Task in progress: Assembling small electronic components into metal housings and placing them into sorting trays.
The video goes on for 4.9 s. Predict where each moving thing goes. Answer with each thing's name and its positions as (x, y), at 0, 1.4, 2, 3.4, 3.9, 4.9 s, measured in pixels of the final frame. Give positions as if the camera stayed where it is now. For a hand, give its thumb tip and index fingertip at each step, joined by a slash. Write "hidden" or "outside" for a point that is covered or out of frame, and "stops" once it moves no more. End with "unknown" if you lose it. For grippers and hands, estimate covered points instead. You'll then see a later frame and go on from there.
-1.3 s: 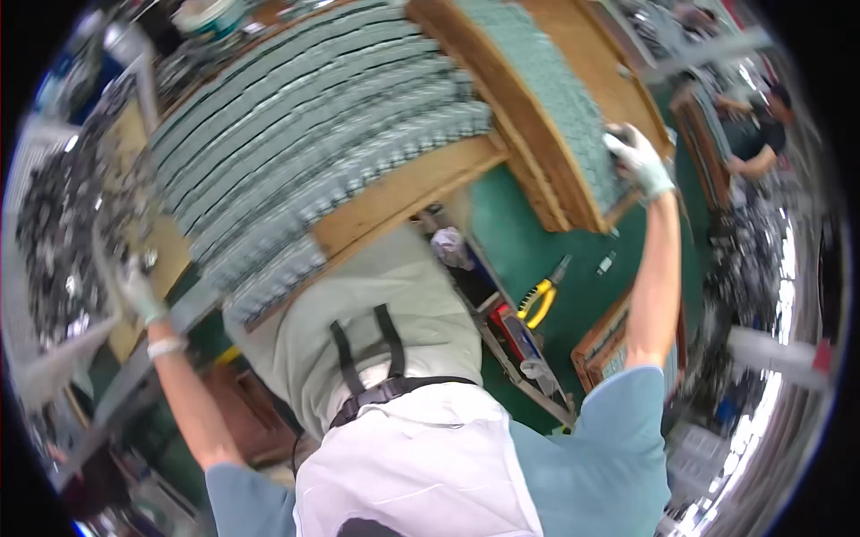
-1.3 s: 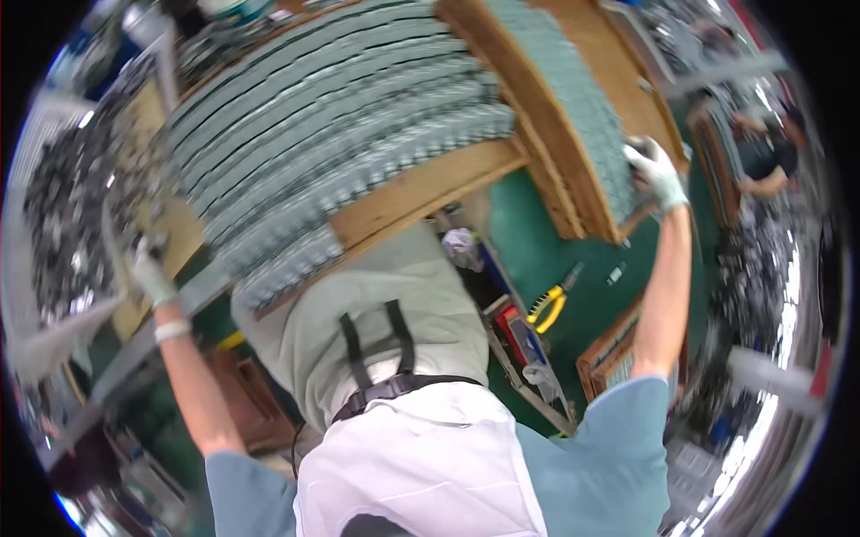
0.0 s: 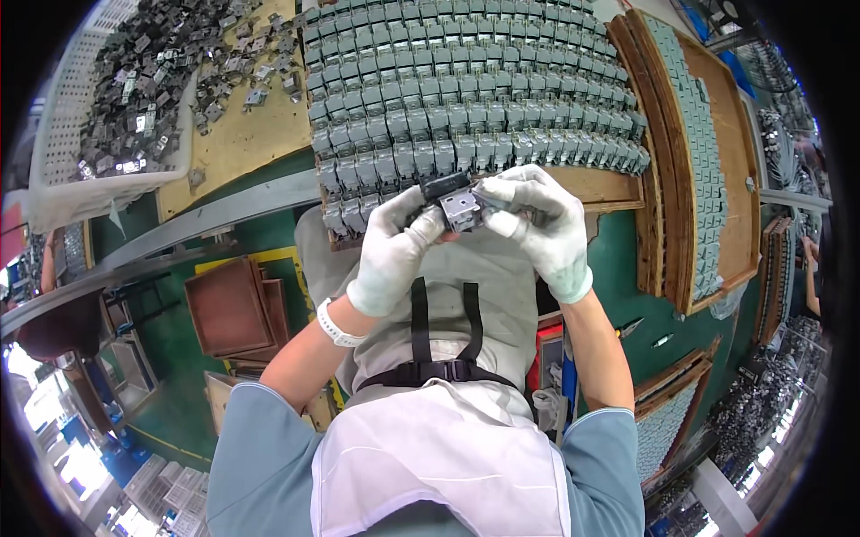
black hand tool: (446, 185) (282, 100) (282, 94) (455, 188) (480, 211) (251, 132)
silver metal housing: (460, 209) (481, 206) (463, 199) stops
grey-green electronic component: (489, 199) (478, 194) (462, 187) stops
silver metal housing: hidden hidden hidden (470, 212) (488, 237) (476, 194)
grey-green electronic component: hidden hidden hidden (488, 199) (505, 229) (476, 182)
left hand: (440, 209)/(453, 187) (298, 121)/(295, 92) (282, 118)/(286, 94) (448, 208)/(460, 194) (466, 230)/(480, 219) (224, 98)/(206, 93)
right hand: (493, 223)/(488, 184) (490, 229)/(481, 177) (739, 234)/(743, 223) (494, 220)/(493, 196) (489, 263)/(507, 224) (509, 213)/(509, 158)

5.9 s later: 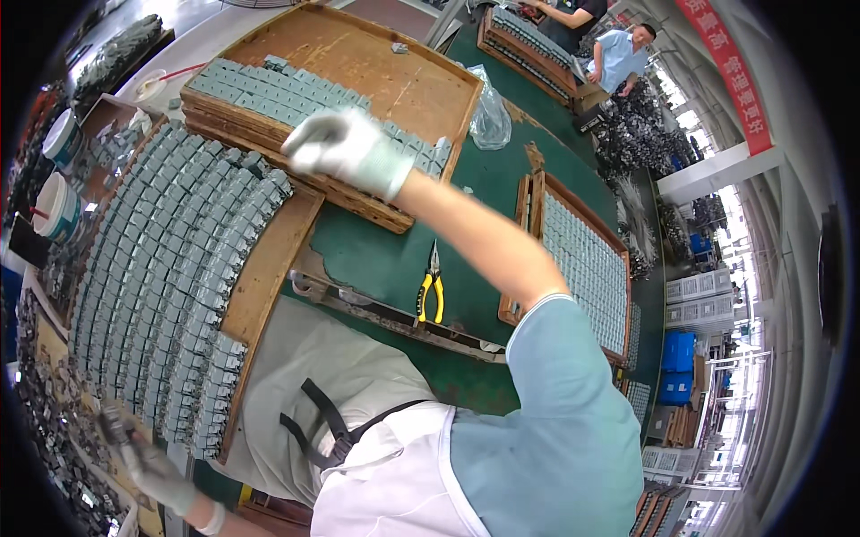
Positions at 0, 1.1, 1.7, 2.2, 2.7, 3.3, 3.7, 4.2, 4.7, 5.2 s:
black hand tool: (107, 427) (201, 369) (226, 362) (237, 354) (232, 349) (98, 407) (101, 407) (106, 409) (114, 412) (188, 356)
silver metal housing: (122, 432) (217, 377) (246, 367) (260, 365) (250, 345) (237, 335) stops
grey-green electronic component: (306, 138) (227, 362) (248, 351) (265, 351) (244, 331) (228, 331) stops
silver metal housing: hidden hidden hidden hidden hidden hidden hidden hidden (131, 413) (210, 370)
grey-green electronic component: hidden hidden hidden hidden hidden hidden hidden (356, 95) (297, 165) (210, 340)
left hand: (121, 442)/(112, 421) (206, 385)/(202, 374) (231, 380)/(230, 359) (241, 375)/(244, 361) (249, 373)/(240, 363) (111, 401)/(95, 399) (123, 432)/(102, 431) (127, 419)/(108, 425) (141, 432)/(125, 416) (207, 384)/(193, 350)
right hand: (299, 163)/(292, 154) (236, 369)/(231, 354) (263, 363)/(256, 346) (273, 377)/(253, 333) (256, 374)/(237, 316) (268, 317)/(227, 289) (352, 109)/(355, 100) (353, 103)/(350, 93) (290, 184)/(283, 163) (221, 347)/(205, 332)

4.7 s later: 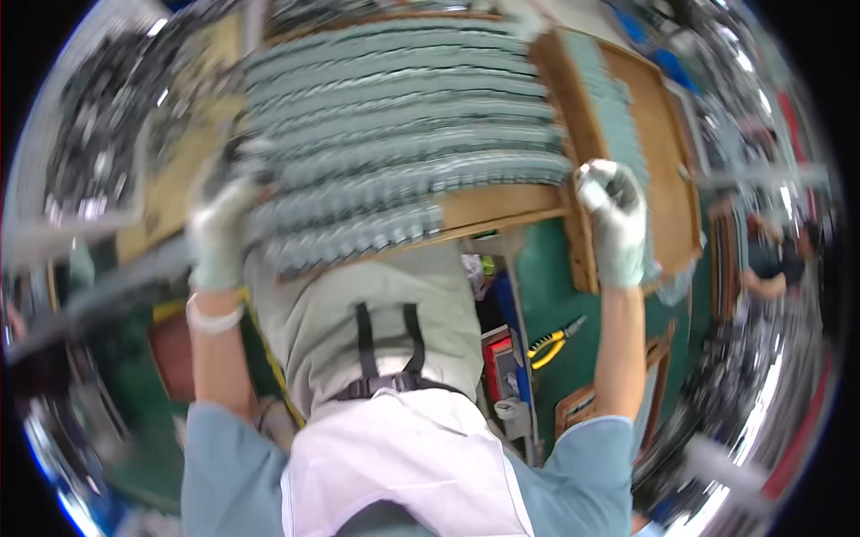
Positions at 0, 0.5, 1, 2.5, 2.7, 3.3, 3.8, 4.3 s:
black hand tool: (236, 145) (376, 190) (426, 183) (459, 224) (449, 210) (460, 206) (415, 242) hidden
silver metal housing: (251, 164) (380, 220) (438, 204) (462, 248) (447, 239) (449, 252) (467, 243) (457, 226)
grey-green electronic component: (599, 180) (408, 202) hidden hidden hidden hidden (479, 225) (453, 214)
left hand: (243, 186)/(240, 159) (374, 227)/(379, 189) (417, 206)/(418, 195) (439, 247)/(445, 233) (435, 232)/(431, 227) (443, 226)/(445, 213) (406, 284)/(400, 272) (225, 125)/(212, 103)
right hand: (585, 186)/(589, 165) (415, 217)/(410, 191) (476, 196)/(474, 178) (477, 247)/(489, 211) (465, 230)/(468, 200) (474, 273)/(462, 224) (451, 263)/(485, 208) (465, 243)/(458, 193)

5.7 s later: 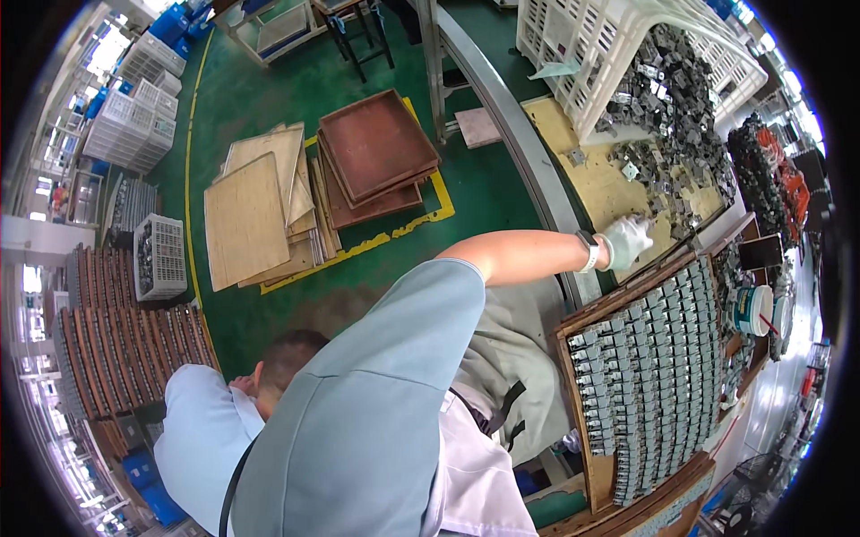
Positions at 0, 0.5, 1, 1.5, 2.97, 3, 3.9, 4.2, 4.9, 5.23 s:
black hand tool: hidden hidden (629, 399) (611, 415) (649, 372) (662, 342) (619, 219) (620, 249) (637, 399) (618, 417)
silver metal housing: hidden (635, 242) (624, 417) (611, 433) (603, 470) (603, 472) (606, 458) (606, 458) hidden hidden
grey-green electronic component: hidden hidden (638, 445) (617, 442) (609, 466) (610, 468) (612, 455) (612, 455) hidden hidden
silver metal housing: hidden hidden hidden hidden hidden hidden (607, 220) (613, 255) (631, 414) (618, 429)
left hand: (630, 251)/(639, 243) (630, 240)/(635, 235) (614, 408)/(617, 396) (598, 412)/(601, 415) (633, 362)/(638, 362) (644, 339)/(648, 340) (610, 231)/(620, 219) (605, 259)/(618, 248) (629, 396)/(631, 401) (608, 416)/(614, 414)
right hand: outside outside (622, 452)/(631, 433) (592, 445)/(603, 438) (579, 473)/(613, 460) (578, 476)/(614, 462) outside outside (617, 448)/(624, 429) (610, 442)/(619, 431)

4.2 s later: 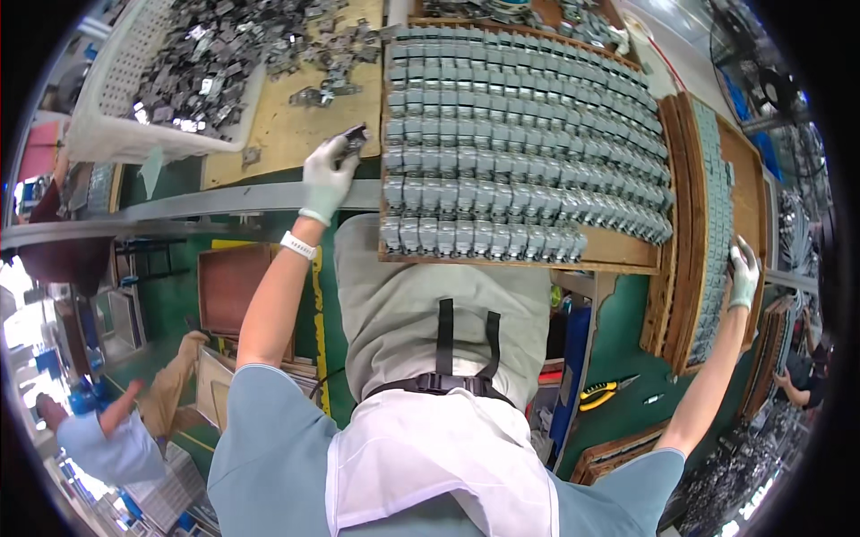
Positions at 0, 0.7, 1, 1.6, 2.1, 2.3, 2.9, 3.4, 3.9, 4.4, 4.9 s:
black hand tool: (352, 133) (492, 198) (519, 220) (525, 235) (521, 260) (509, 253) (363, 143) (289, 99) (300, 110) (476, 171) (509, 212)
silver metal housing: (355, 144) (497, 223) (523, 235) (524, 261) (531, 281) (605, 260) (588, 246) (588, 246) (588, 246) hidden hidden
grey-green electronic component: hidden (541, 233) (541, 243) (542, 259) (542, 272) (618, 252) (589, 235) (589, 235) (589, 235) hidden hidden
silver metal housing: hidden hidden hidden hidden hidden hidden hidden (293, 117) (309, 122) (484, 197) (517, 234)
grey-green electronic component: hidden hidden hidden hidden hidden hidden hidden hidden hidden (548, 208) (532, 230)
left hand: (356, 155)/(350, 135) (473, 215)/(495, 203) (506, 235)/(514, 222) (503, 246)/(511, 241) (501, 285)/(505, 271) (490, 280)/(495, 267) (305, 97)/(304, 71) (303, 120)/(299, 104) (309, 122)/(309, 109) (471, 207)/(487, 171) (498, 228)/(510, 220)
right hand: (735, 247)/(737, 237) (551, 245)/(542, 216) (545, 244)/(544, 219) (540, 269)/(545, 238) (504, 298)/(544, 254) (582, 274)/(618, 245) (618, 264)/(630, 223) (735, 238)/(738, 228) (741, 236)/(742, 227) (560, 222)/(550, 189) (533, 251)/(535, 232)

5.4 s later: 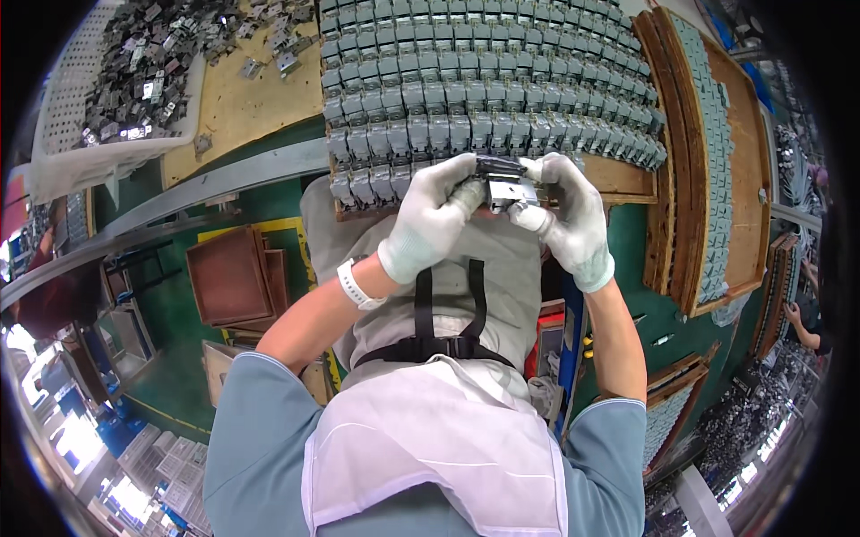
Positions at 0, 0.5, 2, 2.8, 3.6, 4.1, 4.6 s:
black hand tool: (499, 165) (492, 163) (260, 72) (396, 105) (493, 168) (517, 181) (508, 161)
silver metal housing: (507, 193) (599, 186) (588, 186) (588, 186) hidden hidden hidden
grey-green electronic component: (528, 189) (612, 177) (587, 176) (587, 176) hidden hidden hidden
silver metal housing: hidden hidden (271, 79) (408, 135) (501, 194) (523, 209) (603, 187)
grey-green electronic component: hidden hidden (727, 287) (708, 206) (520, 188) (542, 207) (602, 175)
left hand: (486, 187)/(502, 171) (479, 204)/(480, 177) (262, 88)/(261, 73) (407, 156)/(408, 96) (478, 189)/(495, 179) (502, 197)/(512, 186) (489, 193)/(490, 180)
right hand: (508, 217)/(531, 178) (580, 201)/(617, 164) (726, 271)/(728, 256) (700, 210)/(703, 188) (519, 213)/(526, 195) (522, 230)/(540, 178) (604, 197)/(611, 154)

